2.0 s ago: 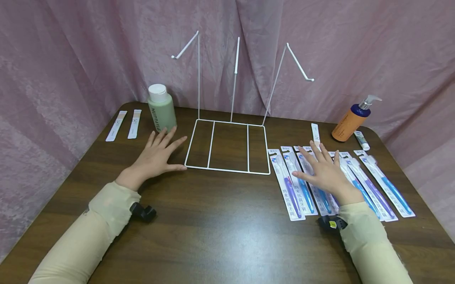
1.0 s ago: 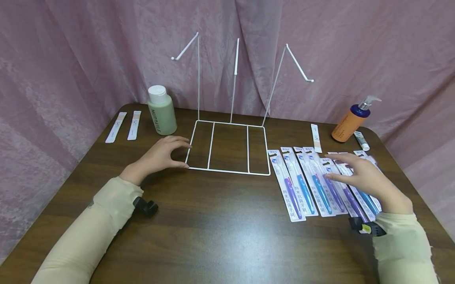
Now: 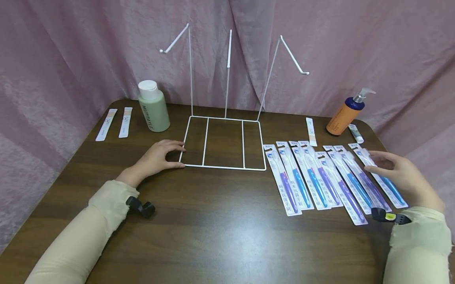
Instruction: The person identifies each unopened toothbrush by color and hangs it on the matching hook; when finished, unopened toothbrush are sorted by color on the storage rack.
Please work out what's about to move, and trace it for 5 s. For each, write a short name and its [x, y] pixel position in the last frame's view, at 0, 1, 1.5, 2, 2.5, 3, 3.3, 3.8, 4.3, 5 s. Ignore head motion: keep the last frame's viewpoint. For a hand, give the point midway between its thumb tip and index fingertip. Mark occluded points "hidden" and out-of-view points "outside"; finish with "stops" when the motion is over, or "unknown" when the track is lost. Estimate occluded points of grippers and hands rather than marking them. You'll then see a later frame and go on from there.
packaged blue toothbrush: [378, 174] [378, 174] [378, 173] [380, 174] [384, 159] [382, 134] [371, 119] [339, 104] [322, 107] [304, 112]
right hand: [362, 159] [379, 178] [380, 178] [382, 178] [388, 165] [386, 142] [373, 130] [344, 120] [328, 122] [307, 129]

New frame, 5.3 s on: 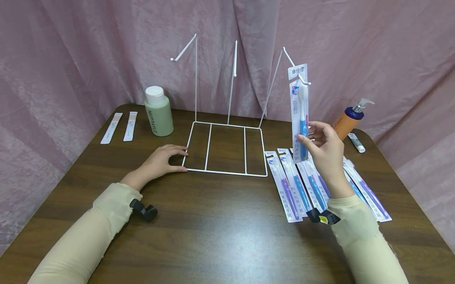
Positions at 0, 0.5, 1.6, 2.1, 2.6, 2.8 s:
packaged blue toothbrush: [299, 114] [292, 106] [281, 88] [278, 85] [277, 82] [275, 79]
right hand: [301, 130] [290, 121] [279, 102] [274, 102] [272, 100] [276, 98]

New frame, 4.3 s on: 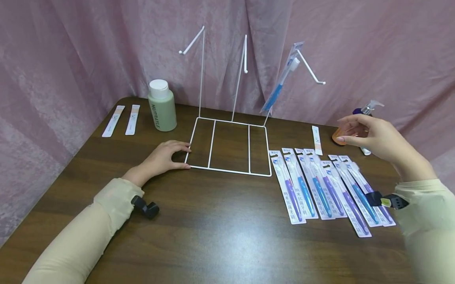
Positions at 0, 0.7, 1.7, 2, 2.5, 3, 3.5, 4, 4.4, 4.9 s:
packaged purple toothbrush: [368, 189] [368, 189] [368, 189] [366, 189] [368, 189] [370, 190] [377, 184] [384, 171] [380, 161] [368, 145]
right hand: [334, 133] [355, 164] [363, 184] [361, 184] [361, 184] [364, 185] [373, 180] [382, 168] [381, 160] [367, 147]

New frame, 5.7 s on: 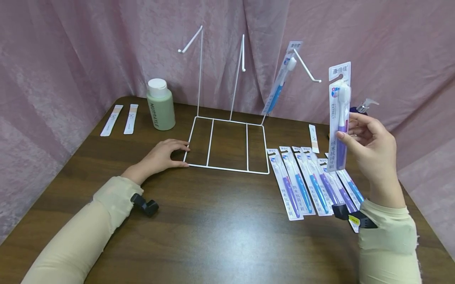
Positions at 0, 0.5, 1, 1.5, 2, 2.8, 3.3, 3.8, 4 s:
packaged purple toothbrush: [339, 118] [326, 116] [314, 120] [310, 117] [303, 110] [294, 98] [290, 91] [287, 87] [286, 84]
right hand: [340, 124] [327, 123] [317, 126] [310, 125] [302, 117] [293, 103] [289, 96] [286, 92] [284, 92]

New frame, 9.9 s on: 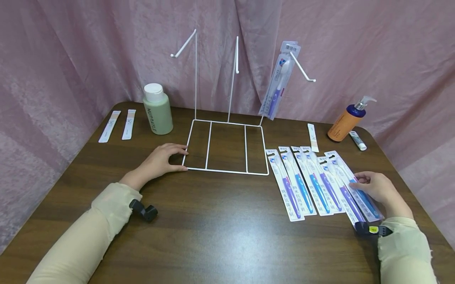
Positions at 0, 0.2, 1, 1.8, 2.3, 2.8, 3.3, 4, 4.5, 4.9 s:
packaged blue toothbrush: [354, 185] [355, 184] [363, 173] [367, 148] [352, 126] [334, 116] [324, 117] [312, 121] [305, 117] [299, 111]
right hand: [348, 181] [350, 179] [360, 170] [364, 146] [352, 128] [335, 119] [324, 121] [313, 126] [305, 124] [298, 117]

